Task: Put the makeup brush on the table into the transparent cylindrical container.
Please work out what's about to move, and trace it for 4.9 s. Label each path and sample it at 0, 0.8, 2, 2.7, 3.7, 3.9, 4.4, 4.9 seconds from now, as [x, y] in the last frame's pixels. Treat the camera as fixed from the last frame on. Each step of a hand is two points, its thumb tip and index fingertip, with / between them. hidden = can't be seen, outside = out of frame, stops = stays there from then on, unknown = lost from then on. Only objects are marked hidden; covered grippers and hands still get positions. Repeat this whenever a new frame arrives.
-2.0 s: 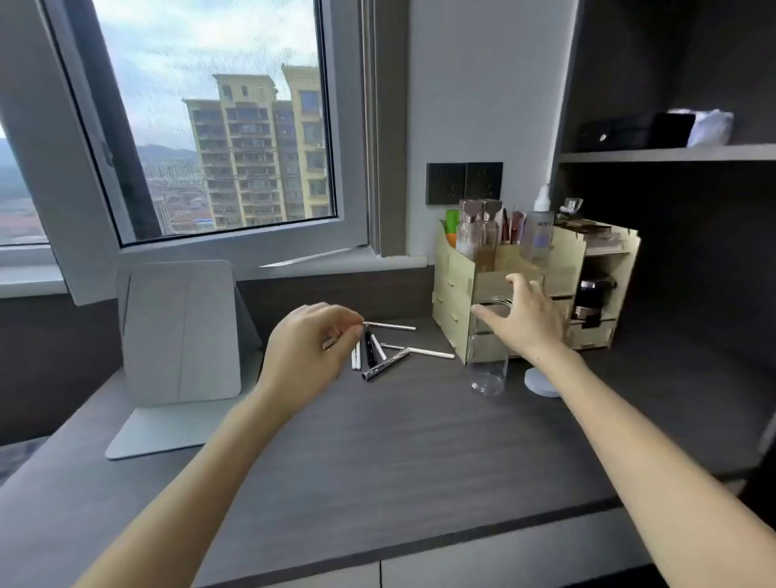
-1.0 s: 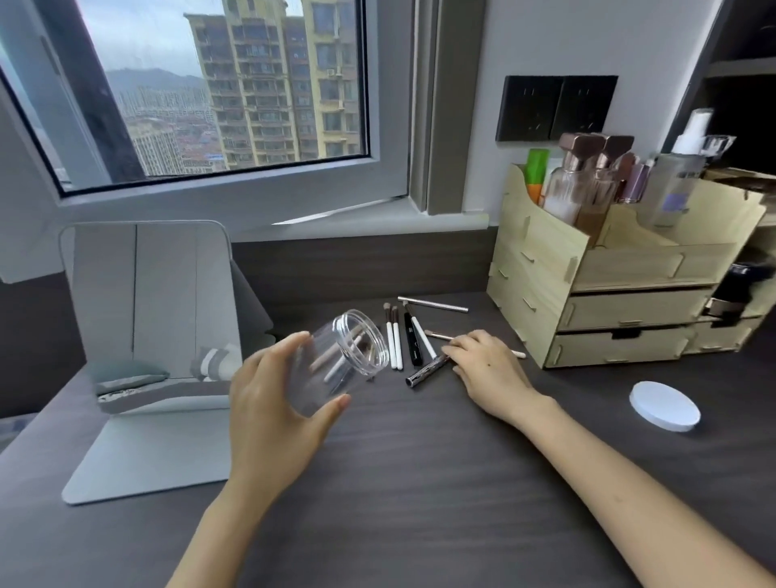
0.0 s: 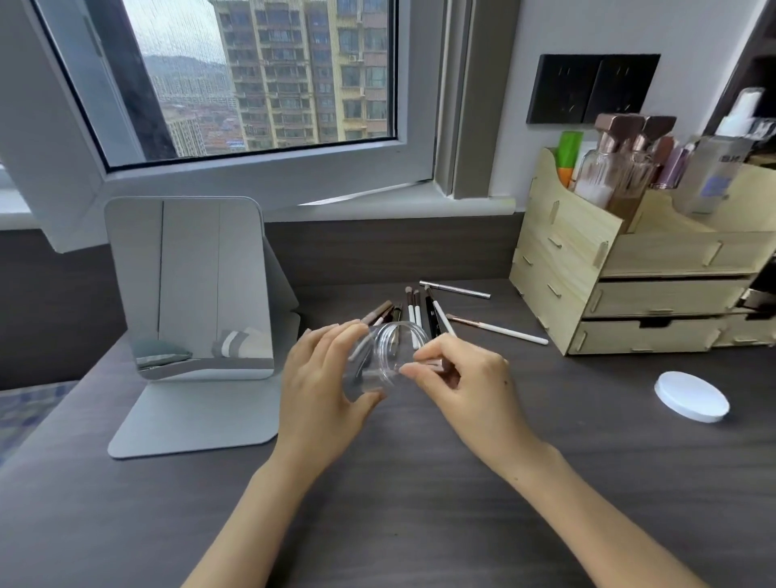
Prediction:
transparent cylindrical container: [376, 360] [363, 349] [364, 350] [369, 349] [360, 344] [360, 344] [350, 341] [353, 340]
dark metallic makeup pen: [406, 367] [358, 371] [347, 374] [356, 371] hidden hidden hidden hidden
long white brush with rose-gold ferrule: [497, 329] [489, 328] [369, 369] hidden hidden hidden hidden hidden
white makeup brush: [443, 318] [443, 318] [443, 318] [451, 312] [392, 347] [365, 361] hidden hidden
slim silver makeup pencil: [455, 289] [455, 289] [455, 289] [455, 289] [455, 289] [455, 289] [449, 299] [435, 309]
left hand: [386, 393]/[367, 324] [370, 384]/[349, 317] [379, 368]/[347, 314] [375, 374]/[348, 314] [376, 372]/[342, 312] [371, 374]/[339, 313] [357, 370]/[328, 312] [363, 369]/[330, 313]
right hand: [403, 365]/[416, 364] [480, 321]/[480, 318] [395, 352]/[377, 369] [461, 326]/[462, 320] [403, 333]/[418, 326] [402, 343]/[391, 347] [466, 305]/[465, 299] [463, 320]/[448, 313]

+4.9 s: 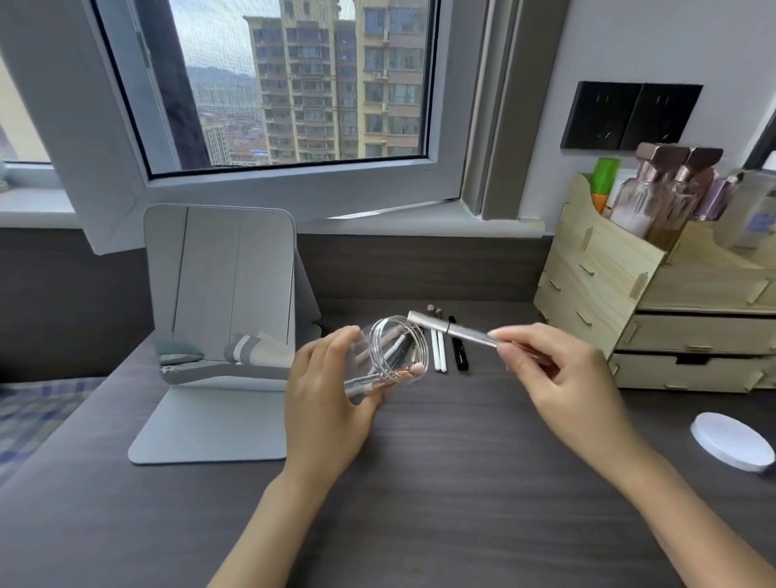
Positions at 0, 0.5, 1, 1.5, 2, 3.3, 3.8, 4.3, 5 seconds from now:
transparent cylindrical container: [377, 358] [389, 371] [370, 354] [379, 357] [377, 357] [374, 358] [383, 365] [366, 352] [351, 348]
slim silver makeup pencil: [467, 333] [394, 391] hidden hidden hidden hidden hidden hidden hidden
white makeup brush with brown tip: [441, 344] [441, 344] [441, 344] [425, 332] [465, 313] hidden hidden hidden hidden
thick black makeup brush: [458, 347] [458, 347] [458, 347] [458, 347] [458, 347] [477, 322] [450, 318] [376, 359] [365, 371]
left hand: [387, 388]/[358, 329] [397, 396]/[373, 334] [376, 382]/[350, 326] [385, 387]/[358, 327] [390, 385]/[358, 326] [380, 389]/[353, 328] [395, 395]/[365, 332] [376, 377]/[341, 323] [366, 379]/[327, 323]
right hand: [496, 347]/[482, 339] [414, 373]/[416, 374] [445, 345]/[445, 353] [442, 326]/[441, 325] [485, 303]/[533, 242] [486, 337]/[483, 351] [410, 333]/[406, 328] [430, 323]/[409, 322] [451, 341]/[449, 346]

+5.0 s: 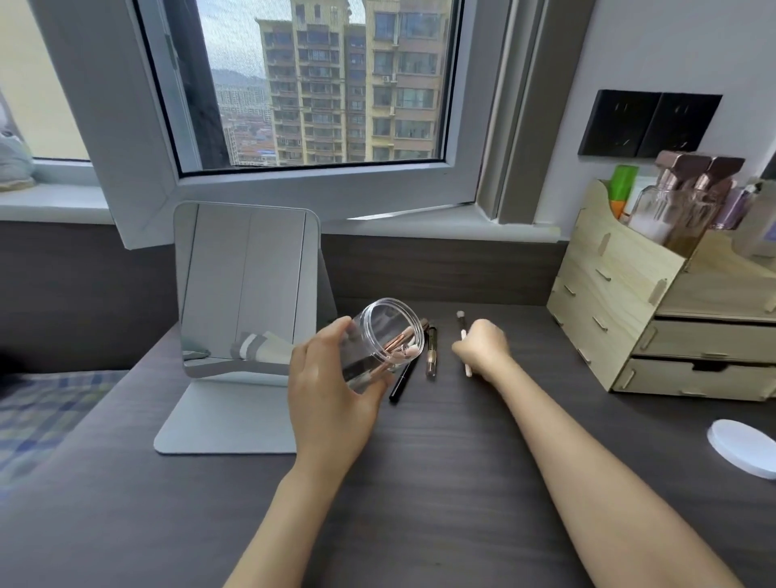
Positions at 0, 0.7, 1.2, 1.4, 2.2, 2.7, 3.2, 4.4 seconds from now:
transparent cylindrical container: [373, 346] [391, 357] [359, 335] [356, 336] [390, 356] [388, 355] [365, 340] [370, 343]
white makeup brush with brown tip: [464, 343] [427, 355] hidden hidden hidden hidden hidden hidden
gold makeup tube: [432, 352] [432, 352] [432, 352] [435, 349] [478, 288] [408, 348] hidden hidden
thin black makeup pencil: [405, 375] [405, 375] [405, 375] [405, 375] [405, 375] [405, 375] [441, 391] hidden
left hand: [387, 377]/[351, 321] [402, 386]/[373, 325] [383, 364]/[333, 316] [382, 365]/[330, 314] [401, 384]/[368, 327] [400, 387]/[367, 325] [388, 371]/[342, 320] [393, 374]/[348, 323]
right hand: [467, 343]/[464, 347] [424, 339]/[431, 333] [452, 338]/[455, 331] [430, 344]/[448, 336] [450, 300]/[487, 235] [421, 330]/[435, 328] [429, 356]/[452, 340] [467, 304]/[446, 301]

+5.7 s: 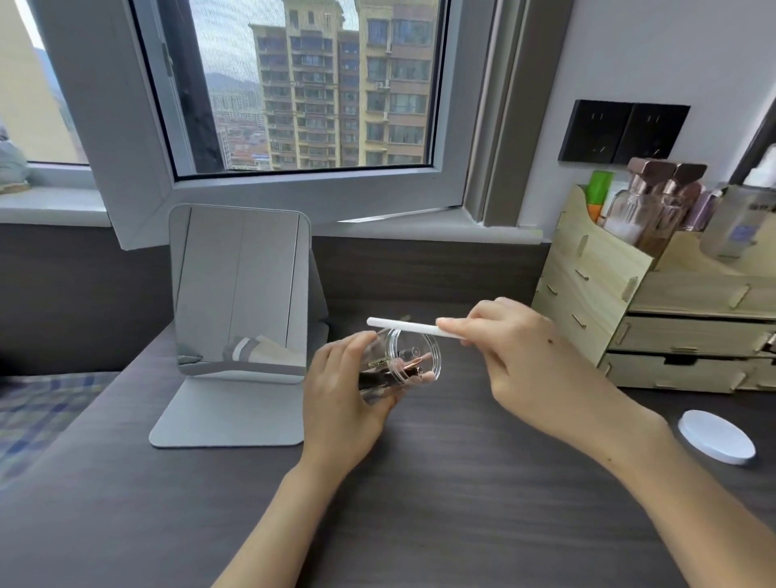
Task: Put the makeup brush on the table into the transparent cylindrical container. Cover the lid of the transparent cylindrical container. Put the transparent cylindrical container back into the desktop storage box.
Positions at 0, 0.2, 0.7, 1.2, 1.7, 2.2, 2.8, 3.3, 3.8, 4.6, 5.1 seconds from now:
transparent cylindrical container: [393, 363] [379, 355] [377, 356] [364, 345] [357, 341] [397, 369] [401, 369] [419, 385] [432, 429] [450, 415] [508, 347]
white round lid: [715, 436] [715, 436] [715, 436] [715, 436] [715, 436] [715, 436] [606, 409] [515, 386] [517, 389] [559, 372] [587, 288]
white makeup brush with copper ferrule: [430, 330] [475, 337] [396, 346] hidden hidden hidden hidden hidden hidden hidden hidden
pinkish-brown makeup pencil: hidden hidden hidden hidden [462, 302] [411, 350] hidden hidden hidden hidden hidden
left hand: [400, 392]/[375, 329] [389, 388]/[361, 329] [388, 386]/[360, 328] [383, 377]/[345, 324] [381, 370]/[339, 321] [411, 392]/[384, 334] [407, 400]/[386, 337] [424, 425]/[414, 348] [468, 450]/[471, 376] [496, 441]/[490, 361] [554, 362]/[518, 308]
right hand: [484, 341]/[432, 314] [501, 341]/[488, 340] [410, 316]/[400, 326] [400, 333]/[394, 324] [490, 324]/[479, 321] [424, 345]/[426, 338] [640, 412]/[680, 403] [493, 358]/[488, 338] [482, 373]/[463, 339] [492, 340]/[451, 301] [502, 298]/[524, 254]

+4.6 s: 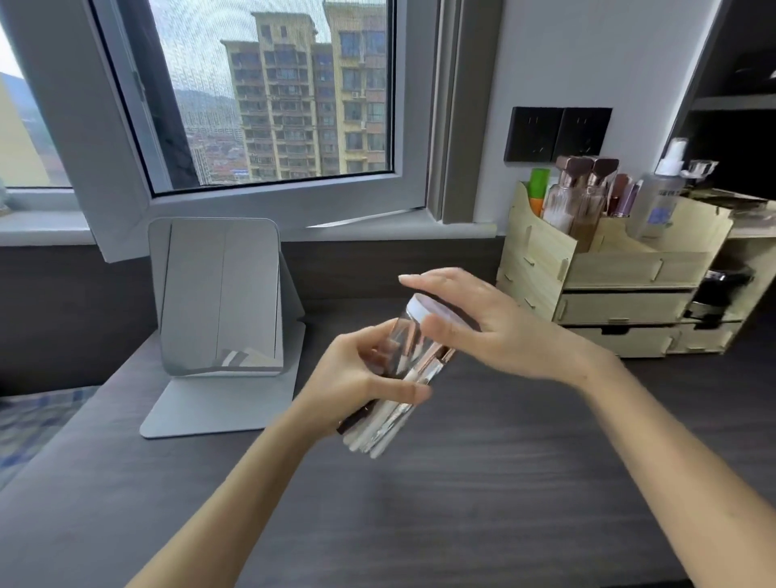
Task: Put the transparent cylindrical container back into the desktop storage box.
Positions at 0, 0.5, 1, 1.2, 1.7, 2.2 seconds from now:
transparent cylindrical container: [398, 378] [441, 318] [638, 181] [655, 183] [654, 191] [630, 209]
white round lid: [438, 314] [465, 258] [710, 118] [712, 127] [700, 135] [643, 161]
left hand: [434, 395]/[430, 332] [478, 327]/[449, 286] [432, 263]/[414, 228] [416, 261]/[405, 234] [417, 266]/[411, 242] [434, 263]/[428, 240]
right hand: [419, 309]/[393, 283] [431, 277]/[453, 241] [657, 131]/[707, 111] [664, 143]/[716, 120] [652, 157]/[698, 127] [609, 183]/[642, 155]

